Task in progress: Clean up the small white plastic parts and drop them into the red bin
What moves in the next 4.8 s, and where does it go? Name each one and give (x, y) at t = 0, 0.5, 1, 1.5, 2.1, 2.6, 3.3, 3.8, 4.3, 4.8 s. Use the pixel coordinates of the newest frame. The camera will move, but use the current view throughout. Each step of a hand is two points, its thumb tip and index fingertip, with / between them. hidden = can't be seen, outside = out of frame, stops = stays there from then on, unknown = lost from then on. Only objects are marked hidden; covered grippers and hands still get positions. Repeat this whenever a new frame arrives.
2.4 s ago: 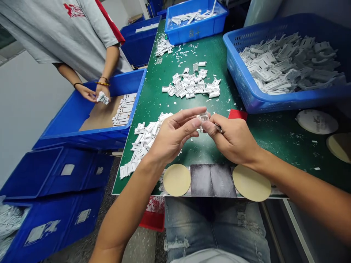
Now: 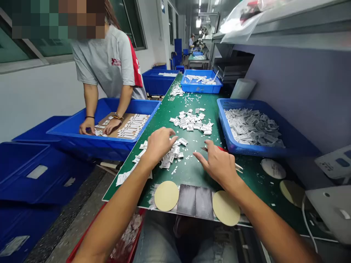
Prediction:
small white plastic part: hidden hidden (188, 128) (192, 139) (195, 148) (197, 149) (197, 148) (199, 150) (196, 146) (197, 147)
left hand: (177, 137)/(175, 136) (192, 130)/(188, 126) (189, 127)/(188, 129) (192, 137)/(191, 134) (196, 143)/(199, 142) (198, 145)/(202, 144) (198, 144)/(200, 142) (201, 146)/(201, 143) (196, 143)/(196, 136) (197, 142)/(196, 139)
right hand: (198, 154)/(207, 148) (211, 150)/(213, 151) (210, 147)/(210, 142) (202, 149)/(205, 145) (195, 159)/(202, 154) (196, 156)/(207, 155) (197, 155)/(205, 158) (202, 152)/(205, 159) (199, 152)/(203, 153) (197, 155)/(202, 154)

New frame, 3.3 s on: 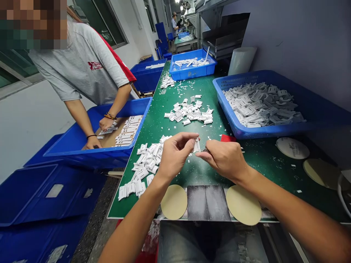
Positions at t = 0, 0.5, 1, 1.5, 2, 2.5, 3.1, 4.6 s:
small white plastic part: (196, 145) (199, 147) (195, 143) (196, 144) (198, 145) (197, 146) (197, 146) (191, 139)
left hand: (196, 141)/(199, 137) (201, 143)/(201, 139) (194, 139)/(193, 131) (195, 138)/(193, 134) (199, 141)/(195, 136) (199, 142)/(197, 137) (201, 143)/(199, 139) (189, 135)/(191, 129)
right hand: (199, 153)/(209, 153) (203, 149)/(209, 156) (201, 150)/(205, 149) (198, 154)/(204, 150) (200, 154)/(202, 146) (196, 156)/(209, 149) (197, 156)/(209, 148) (198, 158)/(208, 155)

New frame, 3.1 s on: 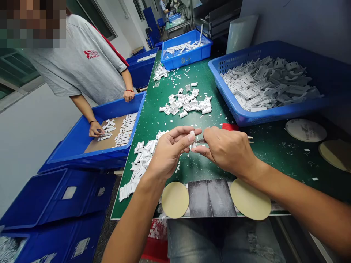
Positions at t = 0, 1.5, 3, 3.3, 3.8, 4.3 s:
small metal trimming knife: (201, 141) (204, 144) (209, 138) (209, 140) (207, 134) (199, 143)
small white plastic part: (192, 140) (184, 132) hidden hidden hidden hidden
small white plastic part: hidden hidden hidden hidden (186, 125) (189, 141)
left hand: (196, 136)/(194, 131) (182, 128)/(184, 121) (188, 118)/(184, 113) (188, 117)/(184, 113) (186, 123)/(188, 118) (190, 138)/(191, 133)
right hand: (193, 151)/(207, 140) (194, 153)/(207, 148) (199, 141)/(199, 132) (199, 141)/(199, 134) (197, 140)/(201, 133) (192, 152)/(204, 146)

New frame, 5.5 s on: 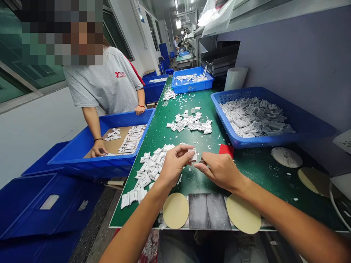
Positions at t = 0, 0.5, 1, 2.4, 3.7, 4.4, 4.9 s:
small metal trimming knife: (201, 161) (203, 158) (201, 159) (205, 160) (207, 146) (201, 157) (201, 161)
small white plastic part: hidden hidden hidden hidden (181, 123) (189, 149) (194, 156)
left hand: (196, 152)/(195, 149) (194, 149)/(196, 147) (198, 154)/(198, 153) (171, 142)/(171, 137) (184, 124)/(181, 124) (191, 148)/(192, 146) (196, 152)/(196, 150)
right hand: (196, 165)/(204, 164) (197, 164)/(199, 158) (195, 166)/(205, 161) (196, 164)/(208, 163) (209, 149)/(209, 144) (199, 160)/(197, 159) (195, 166)/(206, 163)

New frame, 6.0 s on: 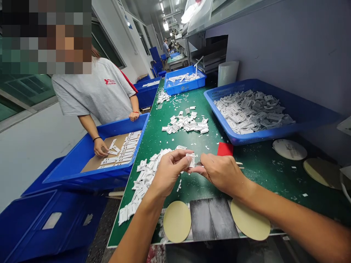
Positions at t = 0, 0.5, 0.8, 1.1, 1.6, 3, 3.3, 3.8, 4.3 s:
small metal trimming knife: (199, 164) (200, 165) (206, 162) (200, 163) (199, 162) (202, 162) (206, 156) (207, 150) (214, 147)
left hand: (192, 157)/(194, 154) (191, 155)/(192, 152) (190, 153)/(194, 151) (190, 152)/(196, 153) (194, 155)/(200, 153) (180, 147)/(183, 143) (166, 149)/(171, 144) (176, 148)/(178, 140) (214, 131)/(213, 127)
right hand: (193, 170)/(207, 167) (194, 170)/(202, 168) (199, 162)/(199, 169) (193, 174)/(198, 167) (192, 173)/(202, 163) (195, 165)/(205, 165) (200, 158)/(209, 162) (205, 152)/(211, 157) (209, 148)/(212, 154)

